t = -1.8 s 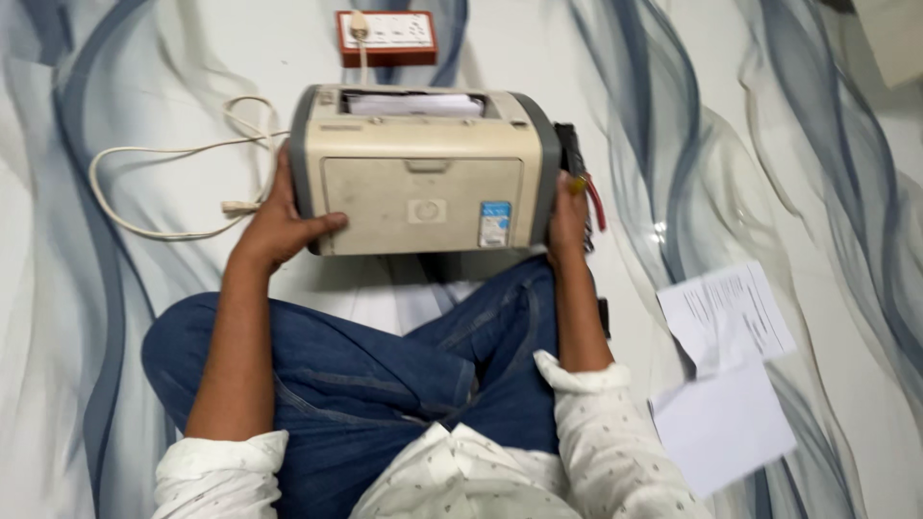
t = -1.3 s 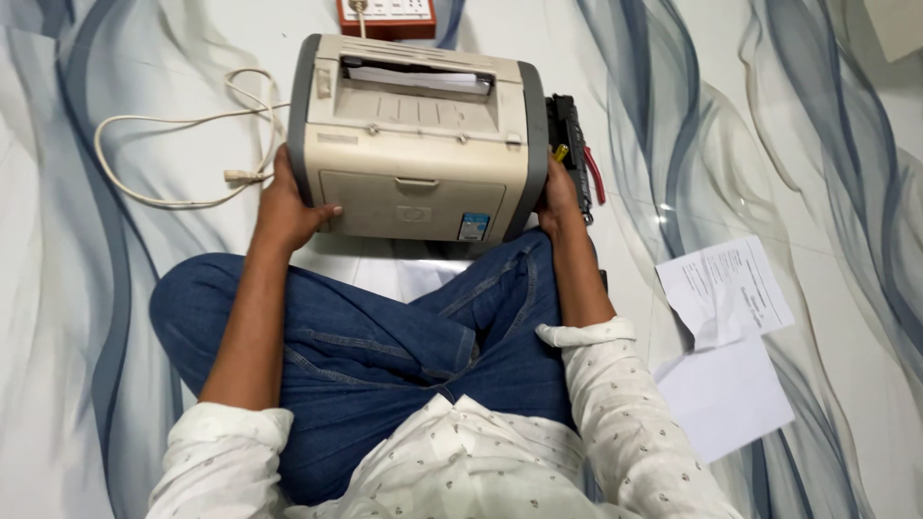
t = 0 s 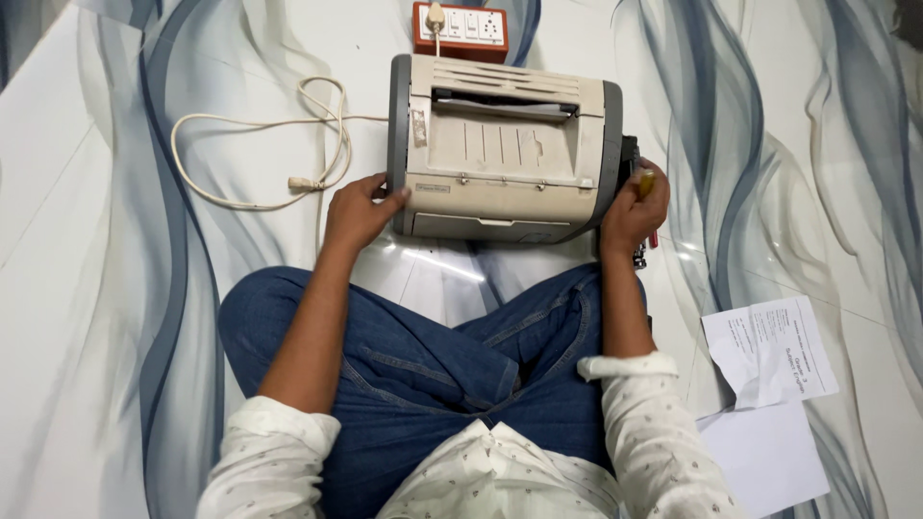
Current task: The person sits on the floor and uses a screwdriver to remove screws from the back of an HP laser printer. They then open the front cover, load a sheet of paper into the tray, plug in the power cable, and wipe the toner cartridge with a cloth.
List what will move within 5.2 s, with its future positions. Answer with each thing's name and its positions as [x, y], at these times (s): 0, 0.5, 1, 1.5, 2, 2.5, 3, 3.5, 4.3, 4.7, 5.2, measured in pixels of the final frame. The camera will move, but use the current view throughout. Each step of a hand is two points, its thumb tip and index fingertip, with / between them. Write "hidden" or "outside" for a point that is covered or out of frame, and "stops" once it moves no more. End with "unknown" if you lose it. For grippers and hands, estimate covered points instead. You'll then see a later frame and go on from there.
printer front cover / paper tray: [490, 229] [490, 229] [486, 220] [483, 251] [470, 245] [465, 254] [465, 255] [463, 254] [467, 255] [468, 258] [480, 220]
yellow screwdriver: [645, 183] [458, 132] [498, 230] [480, 270] [459, 268] [466, 256] [462, 258] [460, 255] [455, 309] [456, 304] [593, 211]
left hand: [408, 197]/[385, 172] [413, 146]/[392, 117] [404, 143]/[390, 116] [416, 164]/[386, 133] [416, 162]/[379, 124] [411, 169]/[381, 129] [413, 170]/[380, 130] [412, 168]/[379, 129] [415, 168]/[381, 133] [415, 169]/[383, 137] [427, 202]/[386, 152]
right hand: [633, 176]/[634, 163] [469, 139]/[450, 105] [497, 237]/[498, 220] [486, 282]/[489, 265] [463, 290]/[469, 270] [462, 296]/[479, 235] [463, 295]/[478, 231] [458, 293]/[468, 258] [456, 324]/[465, 313] [455, 324]/[460, 305] [581, 205]/[617, 188]

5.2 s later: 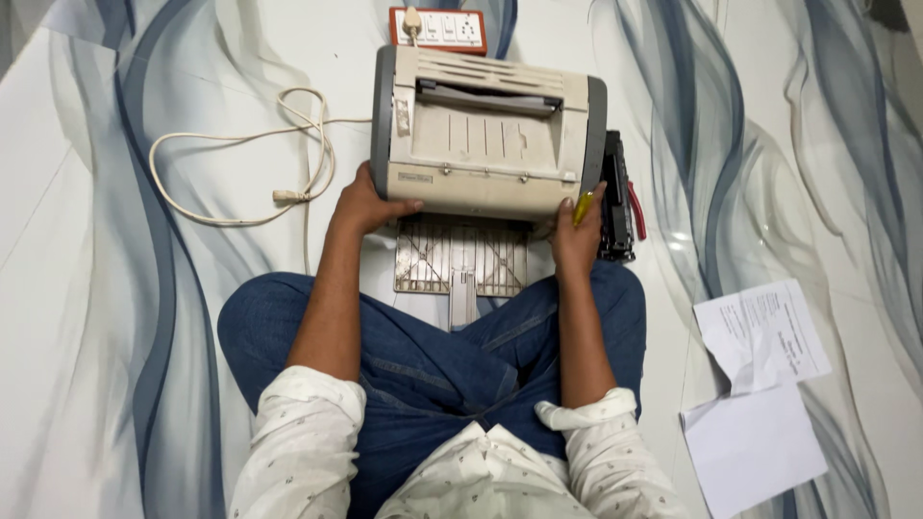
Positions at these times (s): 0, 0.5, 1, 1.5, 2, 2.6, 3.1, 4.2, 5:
beige HP laser printer: [487, 138] [483, 131] [475, 104] [482, 102] [483, 102] [471, 82] stops
yellow screwdriver: [583, 206] [586, 181] [575, 171] [585, 165] [598, 160] [638, 187] [648, 312] [666, 294] [666, 294]
blank white paper: [753, 448] [753, 448] [753, 448] [753, 448] [753, 448] [753, 448] [753, 448] [735, 425] [724, 458]
left hand: [420, 209]/[375, 162] [417, 193]/[377, 145] [410, 158]/[374, 118] [410, 163]/[379, 124] [411, 177]/[381, 140] [409, 185]/[387, 167] [574, 251]/[564, 219] [671, 414]/[650, 379] [667, 432]/[675, 423]
right hand: [570, 201]/[603, 183] [572, 177]/[603, 154] [560, 163]/[592, 141] [571, 155]/[596, 134] [584, 148]/[599, 129] [634, 202]/[626, 188] [645, 320]/[652, 315] [689, 469]/[731, 482] [722, 494]/[724, 511]

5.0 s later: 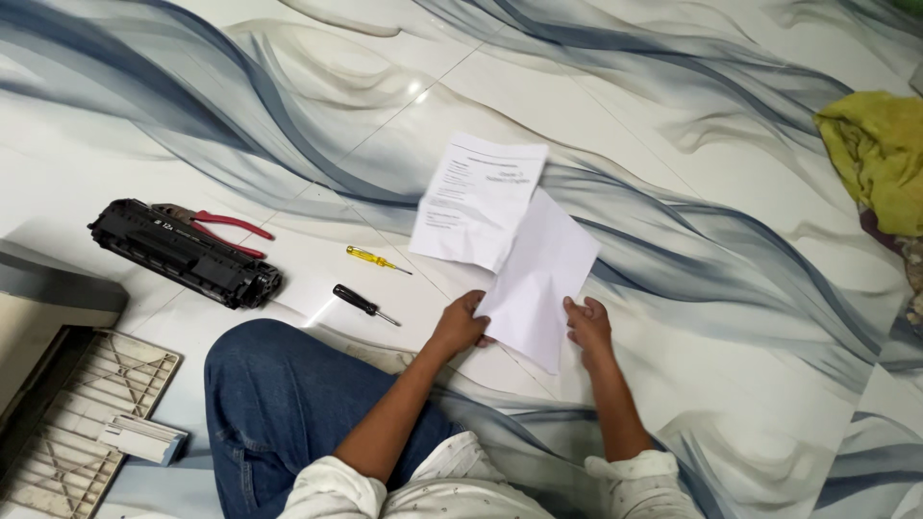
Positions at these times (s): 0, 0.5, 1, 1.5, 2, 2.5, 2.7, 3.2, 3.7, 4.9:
blank white paper: [539, 281] [574, 290] [143, 204] [63, 391] [16, 411] [28, 399] [31, 398] [16, 400] [8, 392] outside
left hand: [486, 317]/[488, 296] [516, 324]/[521, 300] [139, 356]/[91, 318] [123, 462]/[96, 451] [77, 477]/[69, 455] [88, 453]/[103, 447] [92, 449]/[110, 441] [92, 445]/[101, 434] [86, 434]/[78, 430] [63, 430]/[57, 431]
right hand: [566, 299]/[583, 298] [598, 290]/[584, 287] [286, 159]/[295, 129] [155, 295]/[166, 276] [134, 304]/[150, 294] [129, 299]/[145, 278] [129, 299]/[146, 285] [133, 296]/[151, 289] [147, 297]/[157, 284] [155, 298]/[148, 284]

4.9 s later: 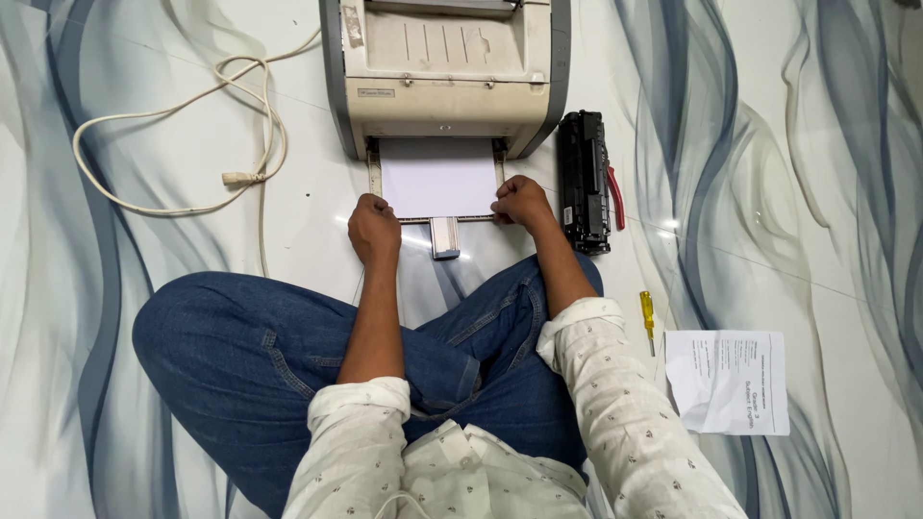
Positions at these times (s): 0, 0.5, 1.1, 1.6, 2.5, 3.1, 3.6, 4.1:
beige HP laser printer: [446, 68] [446, 68] [446, 68] [446, 68] [446, 68] [466, 55] [465, 58] [459, 75]
printer front cover / paper tray: [437, 213] [437, 213] [449, 207] [449, 207] [449, 211] [459, 214] stops
left hand: [386, 209]/[383, 206] [389, 201]/[378, 197] [375, 200]/[374, 189] [378, 199]/[379, 189] [395, 207]/[386, 206] [386, 155]/[339, 114] [381, 150]/[349, 111] [379, 169]/[342, 133]
right hand: [494, 205]/[499, 195] [474, 223]/[486, 205] [458, 229]/[467, 216] [456, 216]/[466, 204] [457, 228]/[460, 213] [518, 153]/[575, 128] [523, 157]/[564, 139] [522, 167]/[568, 146]

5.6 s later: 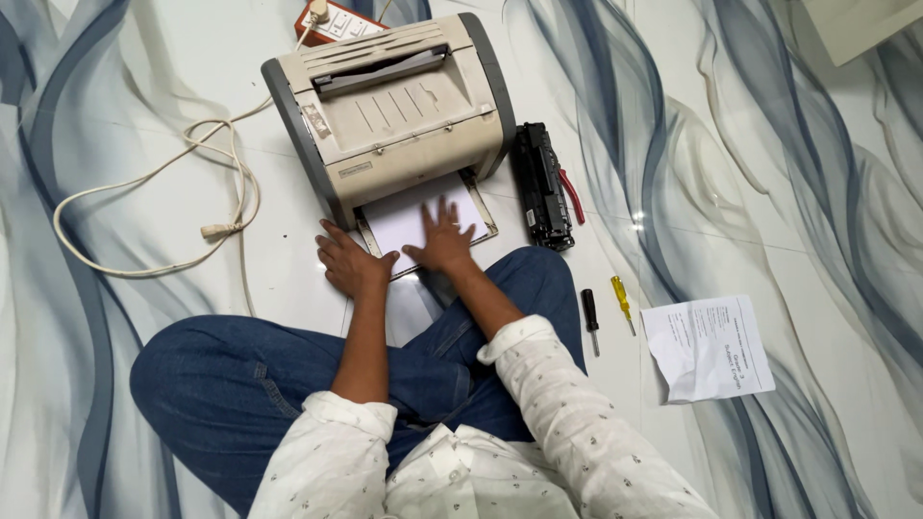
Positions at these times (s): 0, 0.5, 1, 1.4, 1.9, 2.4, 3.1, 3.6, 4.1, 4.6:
beige HP laser printer: [389, 118] [389, 118] [389, 118] [389, 118] [389, 118] [389, 118] [389, 118] [389, 118] [389, 118] [432, 154]
blank white paper: [418, 221] [413, 223] [412, 228] [408, 234] [402, 241] [411, 250] [415, 248] [414, 230] [427, 276] [427, 276]
left hand: [397, 255]/[319, 223] [402, 262]/[326, 225] [400, 256]/[328, 220] [399, 255]/[327, 220] [399, 254]/[330, 220] [383, 237]/[334, 213] [347, 230]/[327, 212] [419, 255]/[413, 240] [351, 208]/[345, 214] [324, 80]/[320, 78]
right hand: [404, 254]/[425, 204] [420, 238]/[458, 196] [431, 264]/[425, 224] [429, 265]/[420, 232] [429, 263]/[419, 240] [430, 261]/[420, 244] [424, 253]/[422, 248] [434, 238]/[437, 208] [436, 196]/[468, 175] [461, 178]/[483, 173]

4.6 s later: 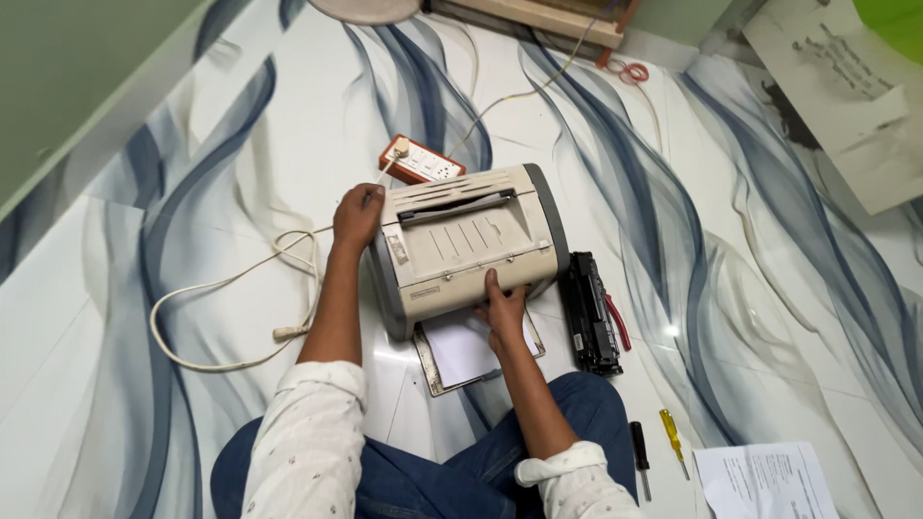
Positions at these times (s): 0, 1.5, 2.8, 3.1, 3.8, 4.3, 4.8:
beige HP laser printer: [466, 248] [488, 238] [488, 238] [488, 238] [465, 223] [464, 236] [454, 232]
white power cable: [238, 300] [271, 243] [291, 302] [267, 299] [239, 265] [246, 273] [241, 278]
left hand: [382, 190]/[379, 188] [191, 258]/[191, 258] [375, 261]/[376, 278] [401, 263]/[407, 269] [421, 343]/[425, 333] [427, 346]/[430, 334] [434, 342]/[434, 331]
right hand: [489, 270]/[508, 267] [326, 311]/[325, 294] [391, 261]/[380, 257] [428, 255]/[422, 256] [521, 254]/[518, 259] [520, 256]/[517, 260] [485, 253]/[488, 253]

